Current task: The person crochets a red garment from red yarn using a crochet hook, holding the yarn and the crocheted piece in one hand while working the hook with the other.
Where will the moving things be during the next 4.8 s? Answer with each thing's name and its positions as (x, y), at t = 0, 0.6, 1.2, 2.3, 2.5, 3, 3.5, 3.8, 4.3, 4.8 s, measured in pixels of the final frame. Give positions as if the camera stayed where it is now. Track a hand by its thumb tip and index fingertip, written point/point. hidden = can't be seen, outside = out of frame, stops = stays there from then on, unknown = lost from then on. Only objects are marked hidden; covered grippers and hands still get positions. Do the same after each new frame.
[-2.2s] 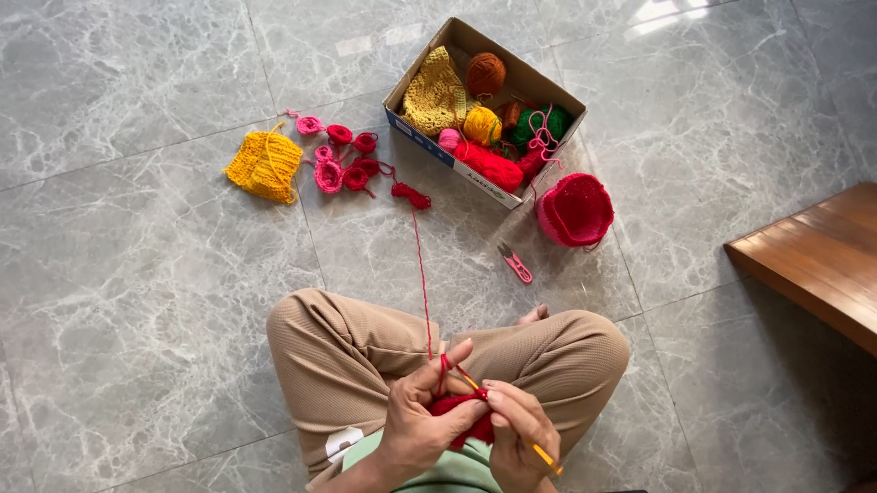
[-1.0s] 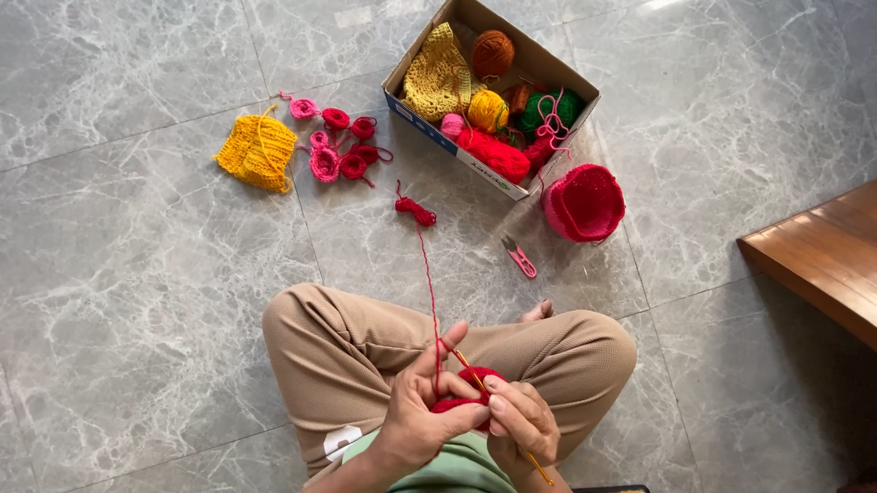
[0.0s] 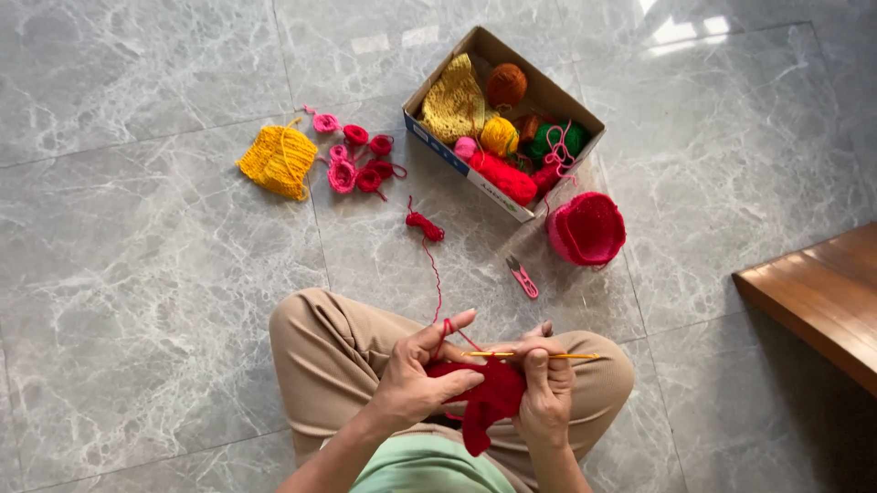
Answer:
gold crochet hook: (533, 355) (522, 346) (537, 348) (530, 368) (521, 381) (541, 388) (512, 380) (534, 394) (535, 381) (534, 371)
red crocheted piece: (482, 394) (472, 392) (475, 388) (478, 373) (475, 375) (477, 384) (470, 378) (460, 395) (445, 403) (468, 389)
left hand: (473, 383)/(471, 316) (465, 372)/(472, 318) (458, 369)/(468, 327) (485, 367)/(484, 314) (484, 363)/(469, 298) (472, 369)/(467, 293) (486, 376)/(464, 304) (460, 380)/(476, 312) (440, 388)/(474, 339) (481, 390)/(476, 304)
right hand: (536, 354)/(518, 358) (548, 341)/(524, 344) (549, 347)/(531, 345) (524, 370)/(518, 360) (509, 371)/(507, 361) (541, 391)/(532, 376) (501, 373)/(502, 362) (533, 401)/(524, 385) (553, 384)/(531, 381) (547, 374)/(528, 366)

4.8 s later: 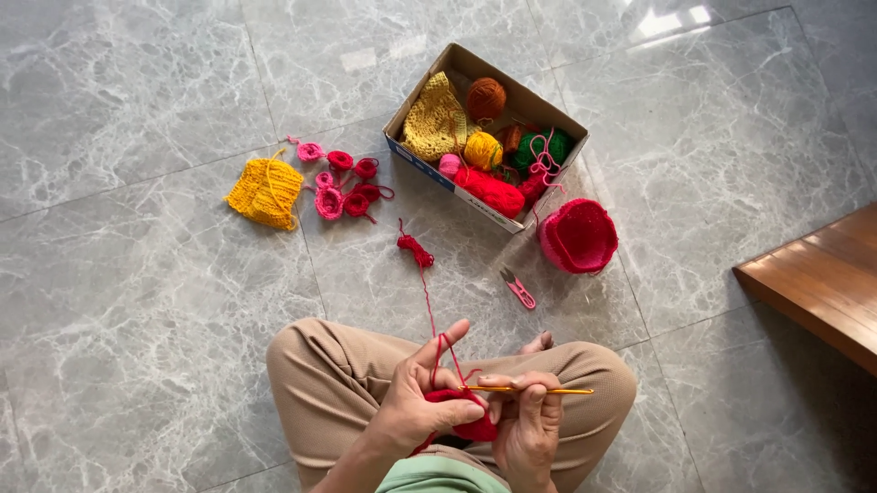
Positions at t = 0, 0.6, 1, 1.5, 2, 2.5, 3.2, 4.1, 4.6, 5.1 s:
gold crochet hook: (528, 390) (516, 384) (519, 393) (514, 389) (520, 389) (529, 392) (535, 403) (525, 419) (537, 407) (520, 403)
red crocheted piece: (462, 415) (468, 393) (467, 412) (471, 421) (474, 435) (476, 433) (474, 430) (464, 421) (470, 439) (470, 435)
left hand: (474, 415)/(465, 327) (480, 399)/(466, 325) (474, 406)/(462, 336) (475, 418)/(472, 340) (461, 422)/(469, 365) (455, 421)/(469, 369) (452, 420)/(470, 376) (468, 410)/(476, 359) (469, 412)/(469, 394) (477, 424)/(431, 311)
right hand: (541, 393)/(521, 386) (533, 386)/(510, 379) (517, 391)/(502, 381) (526, 396)/(506, 384) (538, 385)/(519, 388) (544, 390)/(524, 390) (536, 403)/(522, 402) (518, 422)/(512, 407) (547, 413)/(526, 405) (532, 409)/(513, 394)

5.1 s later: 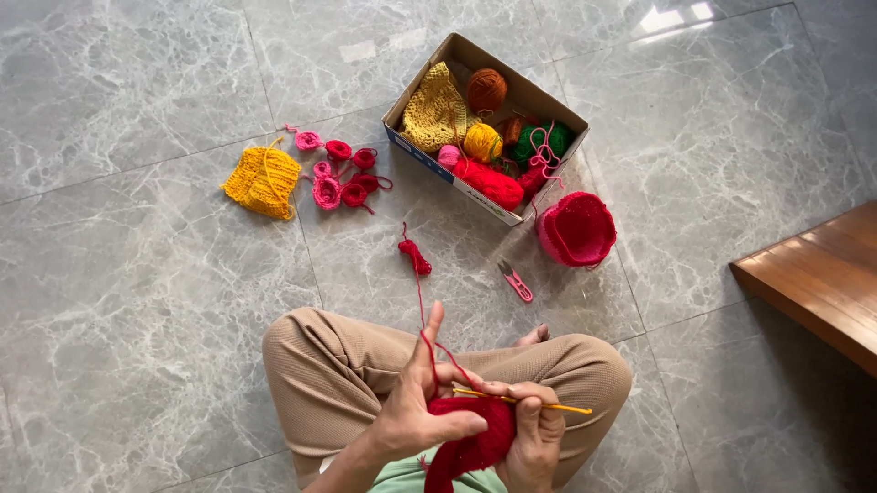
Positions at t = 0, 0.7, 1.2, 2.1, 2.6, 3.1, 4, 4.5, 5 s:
gold crochet hook: (522, 401) (526, 409) (543, 404) (520, 417) (526, 418) (543, 428) (553, 438) (518, 418) (534, 408)
red crocheted piece: (471, 433) (468, 427) (476, 438) (474, 425) (467, 427) (456, 442) (474, 437) (479, 439) (491, 443)
left hand: (479, 422)/(434, 307) (471, 414)/(449, 319) (470, 416)/(456, 318) (480, 423)/(444, 319) (472, 420)/(446, 319) (447, 431)/(466, 329) (463, 431)/(448, 317) (488, 433)/(456, 329) (404, 402)/(396, 422)
right hand: (534, 408)/(515, 392) (535, 417)/(520, 403) (556, 410)/(536, 403) (521, 426)/(507, 411) (529, 428)/(516, 411) (557, 436)/(535, 424) (561, 449)/(538, 430) (527, 429)/(507, 413) (555, 410)/(530, 406)

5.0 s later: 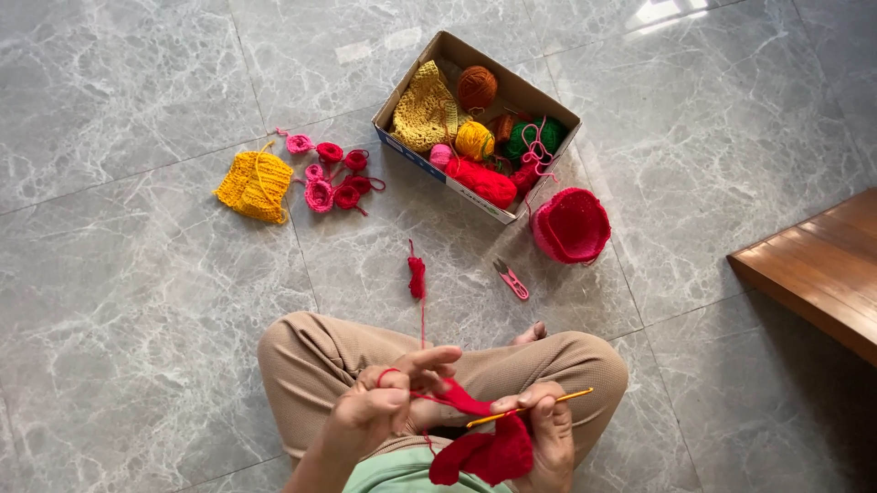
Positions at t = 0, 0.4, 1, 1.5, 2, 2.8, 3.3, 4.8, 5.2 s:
gold crochet hook: (530, 407) (529, 411) (520, 420) (514, 420) (514, 411) (522, 404) (509, 417) (548, 419) (516, 408)
red crocheted piece: (488, 444) (485, 436) (476, 424) (470, 417) (478, 431) (475, 444) (466, 423) (466, 444) (473, 423)
small red yarn bundle: (417, 277) (418, 302) (414, 314) stops
left hand: (398, 406)/(390, 426) (495, 429)/(431, 308) (493, 417)/(489, 404) (486, 416)/(484, 405) (487, 429)/(434, 324) (478, 429)/(428, 322) (476, 417)/(436, 325) (455, 418)/(465, 341) (480, 410)/(434, 320)
right hand: (552, 408)/(526, 405) (548, 418)/(525, 407) (511, 418)/(511, 408) (496, 413)/(497, 404) (522, 420)/(505, 406) (540, 407)/(521, 397) (506, 422)/(505, 413) (568, 427)/(544, 416) (517, 413)/(501, 402)

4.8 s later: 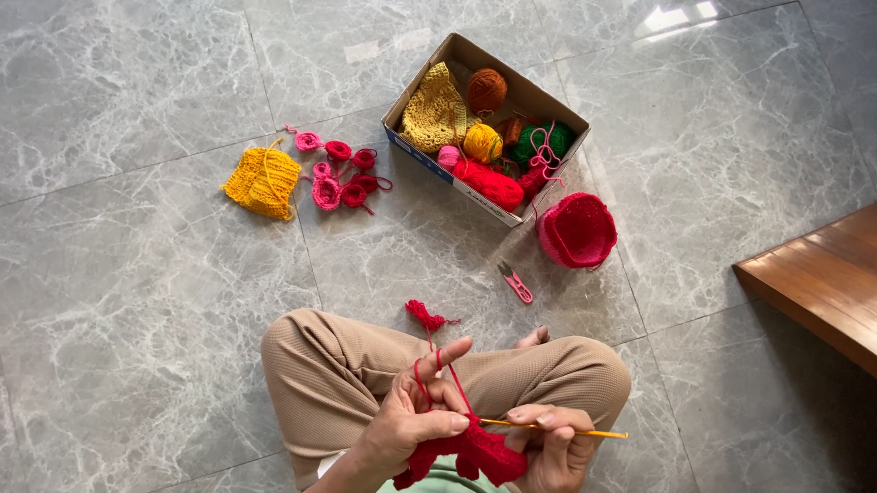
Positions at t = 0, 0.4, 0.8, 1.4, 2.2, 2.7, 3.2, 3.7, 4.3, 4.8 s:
gold crochet hook: (551, 427) (520, 415) (512, 425) (516, 391) (539, 405) (526, 411) (544, 390) (550, 436) (554, 413) (531, 397)
red crocheted piece: (469, 451) (476, 429) (468, 435) (464, 440) (468, 425) (460, 419) (474, 425) (478, 411) (478, 419) (485, 420)
left hand: (458, 424)/(469, 347) (483, 416)/(438, 324) (470, 431)/(475, 382) (455, 438)/(468, 365) (456, 418)/(470, 359) (480, 412)/(488, 342) (474, 403)/(487, 350) (472, 402)/(478, 353) (465, 393)/(477, 363) (482, 416)/(452, 311)
right hand: (571, 435)/(547, 423) (520, 420)/(504, 409) (489, 423)/(485, 406) (531, 385)/(516, 387) (534, 406)/(525, 406) (517, 409)/(516, 400) (557, 392)/(539, 388) (537, 435)/(536, 416) (561, 417)/(544, 405) (545, 404)/(526, 393)

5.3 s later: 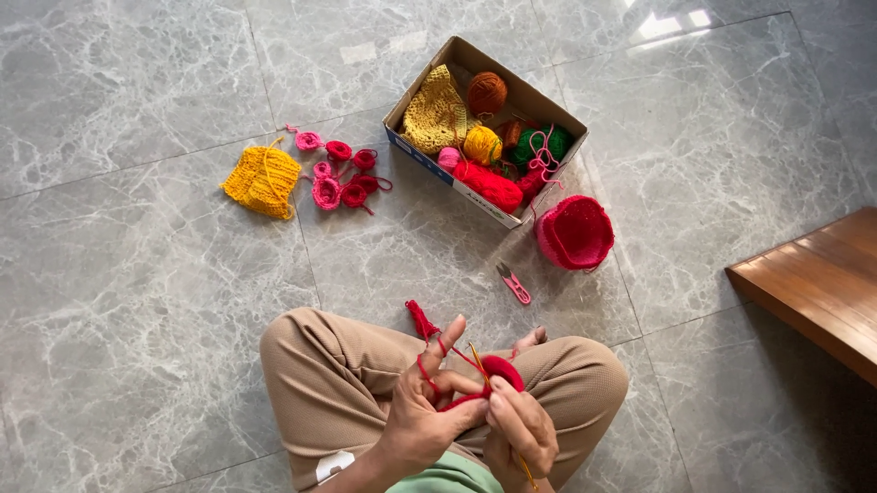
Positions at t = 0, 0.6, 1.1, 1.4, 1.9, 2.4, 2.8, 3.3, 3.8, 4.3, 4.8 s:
gold crochet hook: (503, 416) (554, 415) (508, 402) (512, 415) (531, 424) (534, 393) (538, 382) (518, 379) (515, 423) (525, 385) (525, 422)
red crocheted piece: (486, 385) (472, 421) (471, 407) (466, 423) (455, 428) (461, 418) (484, 421) (475, 424) (467, 403) (469, 432) (464, 406)
left hand: (485, 408)/(474, 334) (470, 416)/(464, 323) (483, 408)/(455, 326) (473, 417)/(461, 318) (457, 412)/(465, 332) (464, 405)/(474, 343) (463, 400)/(465, 326) (470, 403)/(444, 312) (475, 424)/(462, 324) (455, 421)/(459, 333) (454, 393)/(453, 333)
right hand: (492, 407)/(492, 405) (561, 421)/(543, 408) (495, 400)/(492, 389) (506, 419)/(501, 407) (531, 435)/(520, 414) (551, 397)/(527, 389) (552, 383)/(531, 379) (531, 378)/(510, 375) (505, 421)/(506, 411) (540, 382)/(522, 383) (505, 411)/(505, 401)

